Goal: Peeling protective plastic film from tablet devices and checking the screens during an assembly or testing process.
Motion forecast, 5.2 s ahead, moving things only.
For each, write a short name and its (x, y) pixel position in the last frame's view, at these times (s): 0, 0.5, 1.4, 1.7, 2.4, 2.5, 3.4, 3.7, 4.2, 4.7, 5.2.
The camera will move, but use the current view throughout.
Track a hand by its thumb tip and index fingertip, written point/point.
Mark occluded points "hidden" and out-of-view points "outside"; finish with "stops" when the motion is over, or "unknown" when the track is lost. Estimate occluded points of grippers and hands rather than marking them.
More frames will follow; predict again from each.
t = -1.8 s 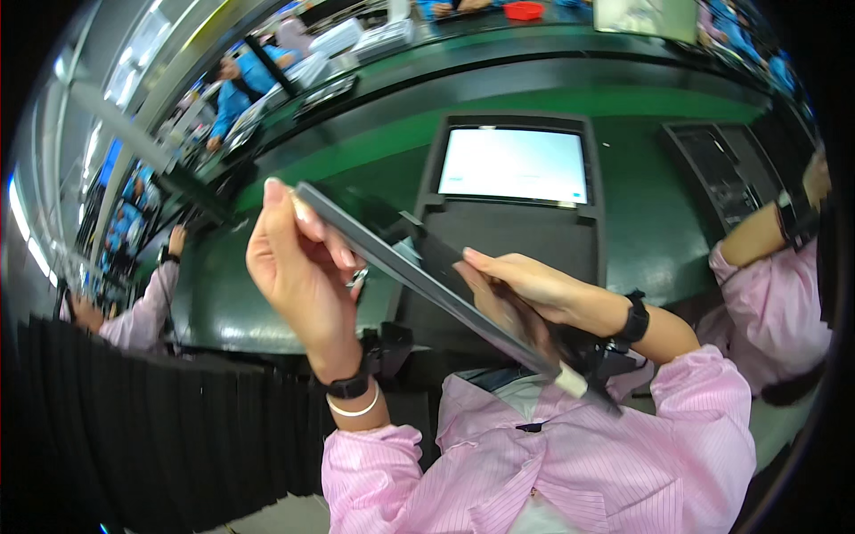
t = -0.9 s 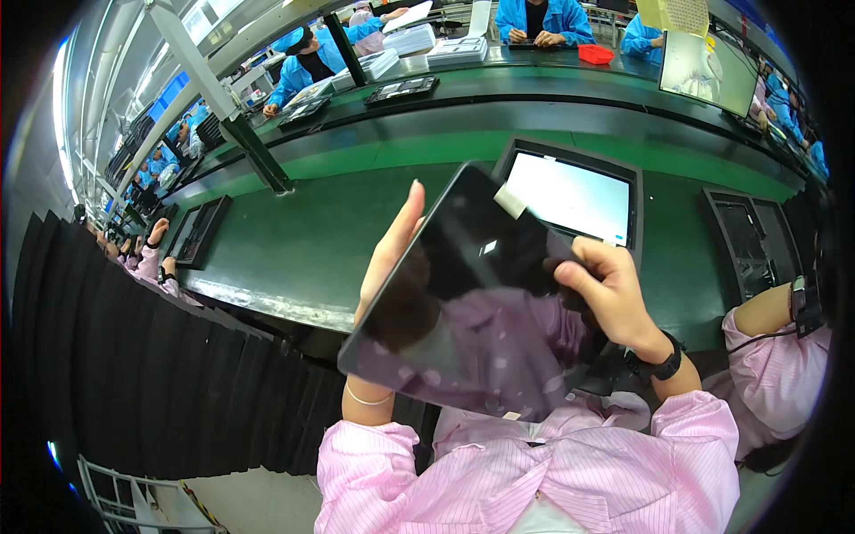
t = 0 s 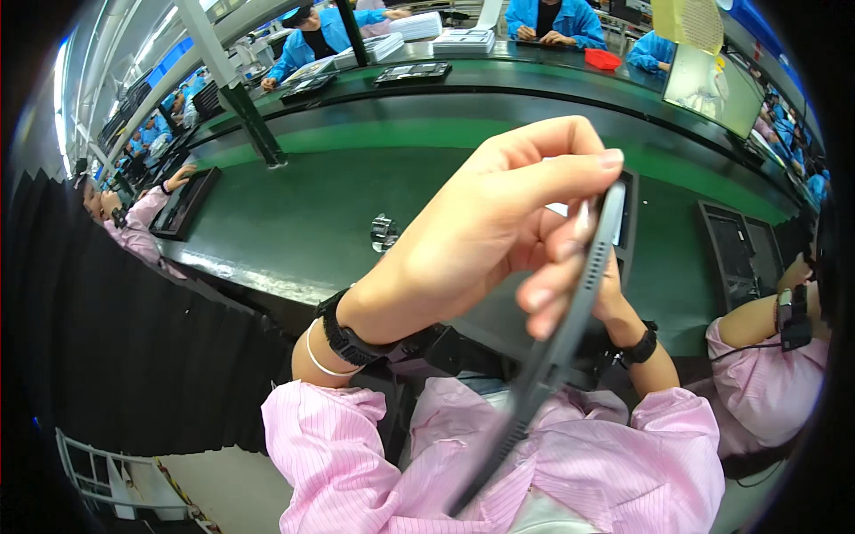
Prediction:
dark grey tablet: (550, 354) (588, 359) (489, 205) (486, 222) (477, 204) (499, 199) (525, 182) (529, 181) (538, 173) (554, 182) (567, 172)
clear plastic protective film: hidden hidden hidden (543, 211) (603, 160) (595, 148) (518, 148) (525, 153) (529, 157) (548, 171) (554, 164)
left hand: (605, 142)/(589, 190) (666, 160)/(641, 200) (236, 165)/(336, 148) (256, 150)/(303, 151) (450, 27)/(459, 67) (466, 16)/(469, 55) (477, 29)/(494, 75) (483, 31)/(498, 78) (490, 32)/(509, 79) (497, 43)/(523, 82) (500, 44)/(528, 84)
right hand: (582, 263)/(555, 268) (613, 253)/(549, 246) (540, 238)/(569, 199) (605, 305)/(632, 266) (618, 105)/(610, 110) (613, 93)/(605, 100) (566, 115)/(559, 124) (567, 115)/(563, 127) (565, 122)/(561, 132) (558, 125)/(556, 140) (560, 127)/(557, 140)

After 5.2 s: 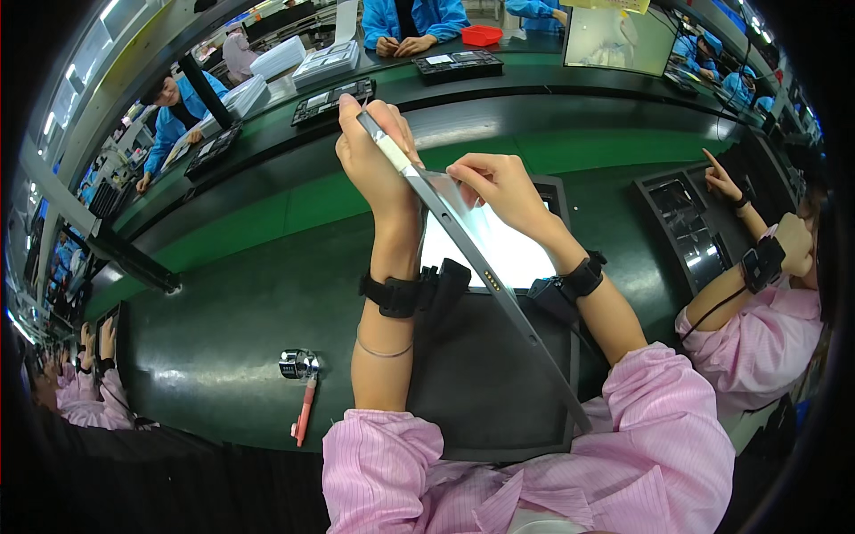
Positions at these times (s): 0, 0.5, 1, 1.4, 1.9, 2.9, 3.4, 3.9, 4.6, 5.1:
dark grey tablet: (481, 267) (483, 269) (483, 273) (478, 273) (461, 275) (507, 266) (485, 261) (461, 304) (410, 285) (390, 300)
clear plastic protective film: (461, 220) (461, 223) (466, 234) (456, 233) (445, 223) hidden hidden hidden (390, 220) (391, 222)
left hand: (339, 98)/(395, 147) (342, 94)/(397, 144) (344, 98)/(400, 148) (328, 99)/(391, 150) (325, 104)/(378, 151) (386, 98)/(428, 155) (348, 99)/(395, 150) (357, 105)/(387, 156) (284, 135)/(314, 155) (274, 131)/(299, 164)
right hand: (457, 169)/(457, 184) (456, 171)/(453, 182) (474, 156)/(468, 162) (511, 303)/(555, 278) (496, 318)/(546, 284) (489, 201)/(521, 235) (521, 306)/(565, 291) (479, 259)/(520, 271) (504, 273)/(539, 269) (468, 192)/(459, 200)

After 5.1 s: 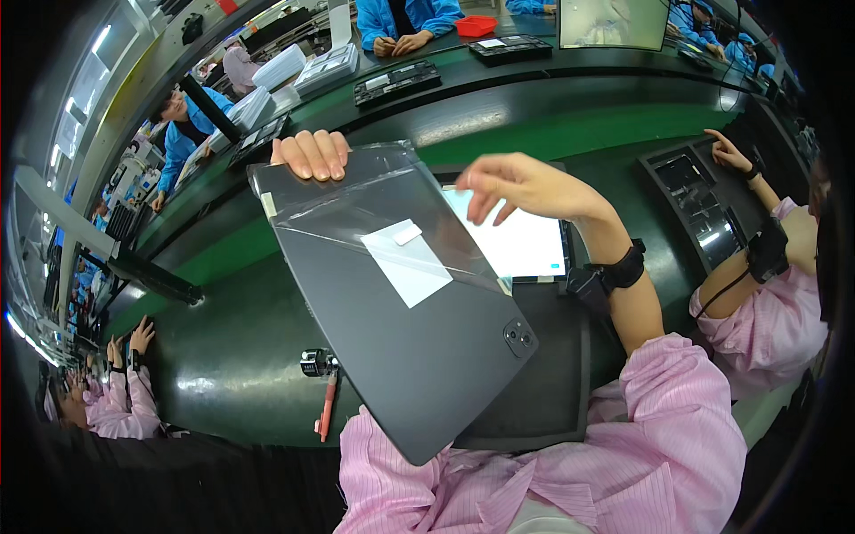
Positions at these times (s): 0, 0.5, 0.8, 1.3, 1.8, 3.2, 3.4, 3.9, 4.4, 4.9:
dark grey tablet: (398, 294) (454, 269) (466, 216) (393, 209) (431, 198) (365, 315) (365, 319) (369, 315) (344, 309) (361, 269)
clear plastic protective film: (394, 220) (447, 193) (466, 179) (438, 188) (465, 176) (346, 311) (341, 321) (341, 313) (319, 320) (347, 256)
left hand: (277, 146)/(303, 175) (304, 139)/(344, 155) (335, 143)/(358, 157) (436, 188)/(430, 191) (450, 173)/(446, 183) (287, 166)/(291, 170) (286, 170)/(290, 174) (279, 164)/(279, 170) (284, 187)/(287, 181) (295, 197)/(307, 188)
right hand: (465, 186)/(461, 194) (479, 141)/(474, 151) (481, 149)/(473, 160) (485, 145)/(475, 158) (520, 126)/(515, 138) (435, 340)/(431, 329) (413, 347)/(414, 336) (423, 340)/(424, 330) (500, 407)/(503, 367) (491, 305)/(484, 256)

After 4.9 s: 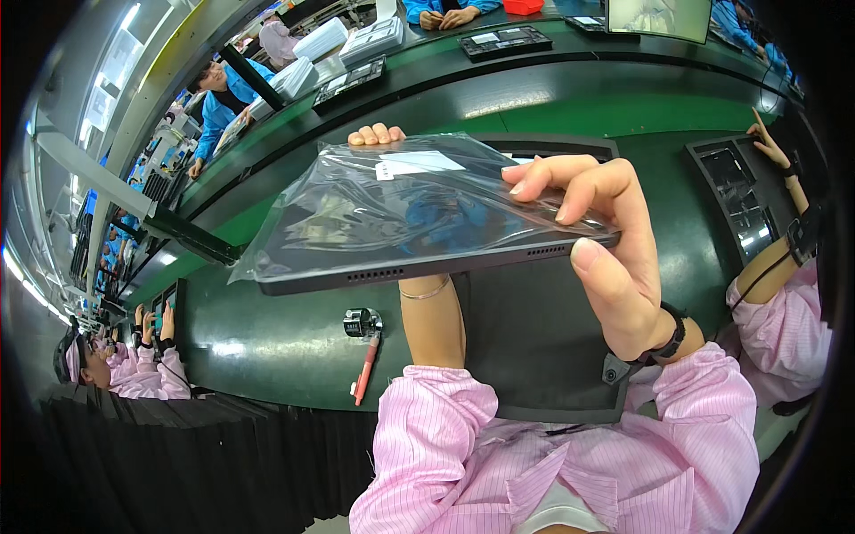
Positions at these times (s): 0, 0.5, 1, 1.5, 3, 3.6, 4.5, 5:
dark grey tablet: (427, 220) (437, 181) (493, 126) (526, 58) (607, 194) (586, 271) (540, 329) (542, 333)
clear plastic protective film: (414, 207) (422, 165) hidden hidden hidden hidden hidden hidden
left hand: (352, 153)/(366, 144) (380, 145)/(397, 142) (473, 131)/(487, 135) (463, 120)/(473, 109) (392, 83)/(441, 71) (327, 494)/(172, 282) outside (484, 481)/(441, 417)
right hand: (573, 250)/(567, 202) (601, 220)/(562, 179) (634, 176)/(560, 123) (611, 119)/(601, 92) (688, 239)/(632, 119) (610, 183)/(572, 165) (531, 291)/(523, 257) (544, 291)/(551, 255)

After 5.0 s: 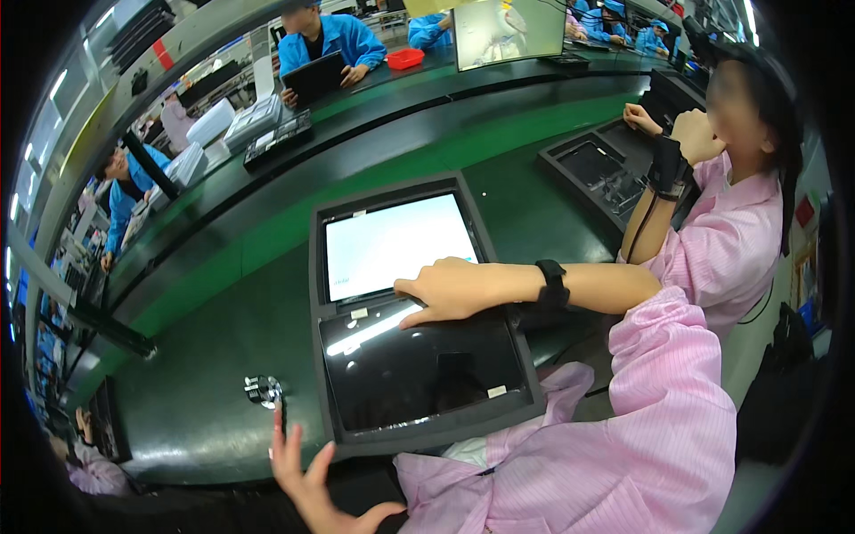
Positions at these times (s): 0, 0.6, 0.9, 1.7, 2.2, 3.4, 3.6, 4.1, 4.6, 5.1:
dark grey tablet: (421, 363) (352, 340) stops
dark grey tablet: (398, 243) (398, 243) (400, 242) (383, 229) (424, 318) (351, 403) (361, 363) (414, 312) (447, 313) (452, 297)
black foam tray: (414, 307) (407, 301) (408, 300) (446, 347) (400, 285) stops
left hand: (404, 509)/(328, 454) (392, 444)/(337, 407) (387, 441)/(329, 399) (382, 456)/(353, 399) (440, 415)/(451, 365) (283, 391)/(248, 361) (342, 434)/(257, 375) (343, 440)/(294, 398) (435, 462)/(387, 392) (434, 418)/(401, 361)
right hand: (411, 325)/(413, 292) (407, 255)/(408, 233) (403, 225)/(416, 195) (418, 216)/(412, 198) (469, 257)/(444, 272) (438, 349)/(455, 343) (451, 341)/(463, 324) (496, 306)/(515, 239) (472, 277)/(462, 261) (471, 280)/(458, 266)

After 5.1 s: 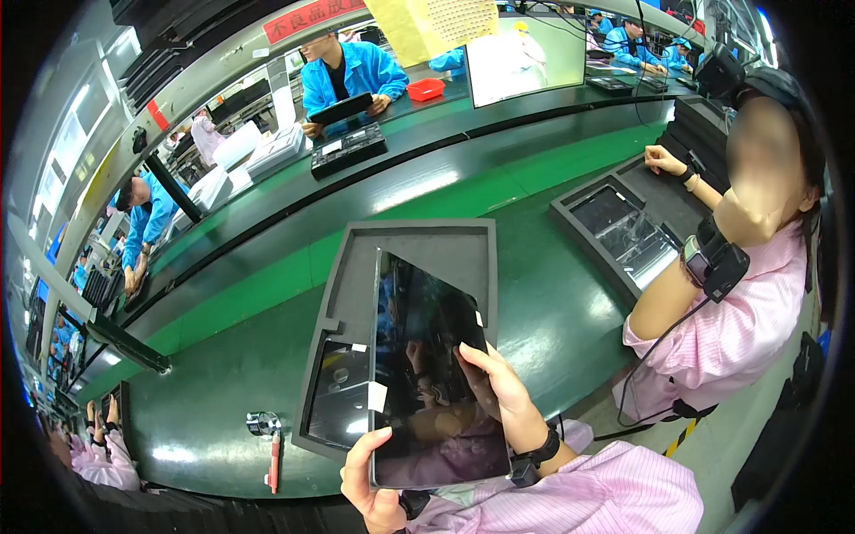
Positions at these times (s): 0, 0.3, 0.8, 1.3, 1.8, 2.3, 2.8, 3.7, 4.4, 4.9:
dark grey tablet: (434, 374) (441, 371) (447, 376) (442, 376) (442, 379) (442, 383) (434, 384) (430, 393) (442, 387) (441, 392)
left hand: (391, 490)/(377, 428) (398, 492)/(378, 423) (444, 492)/(402, 427) (423, 497)/(393, 429) (416, 496)/(385, 428) (431, 494)/(391, 431) (395, 500)/(369, 434) (425, 501)/(376, 439) (435, 499)/(391, 441) (431, 504)/(381, 444)

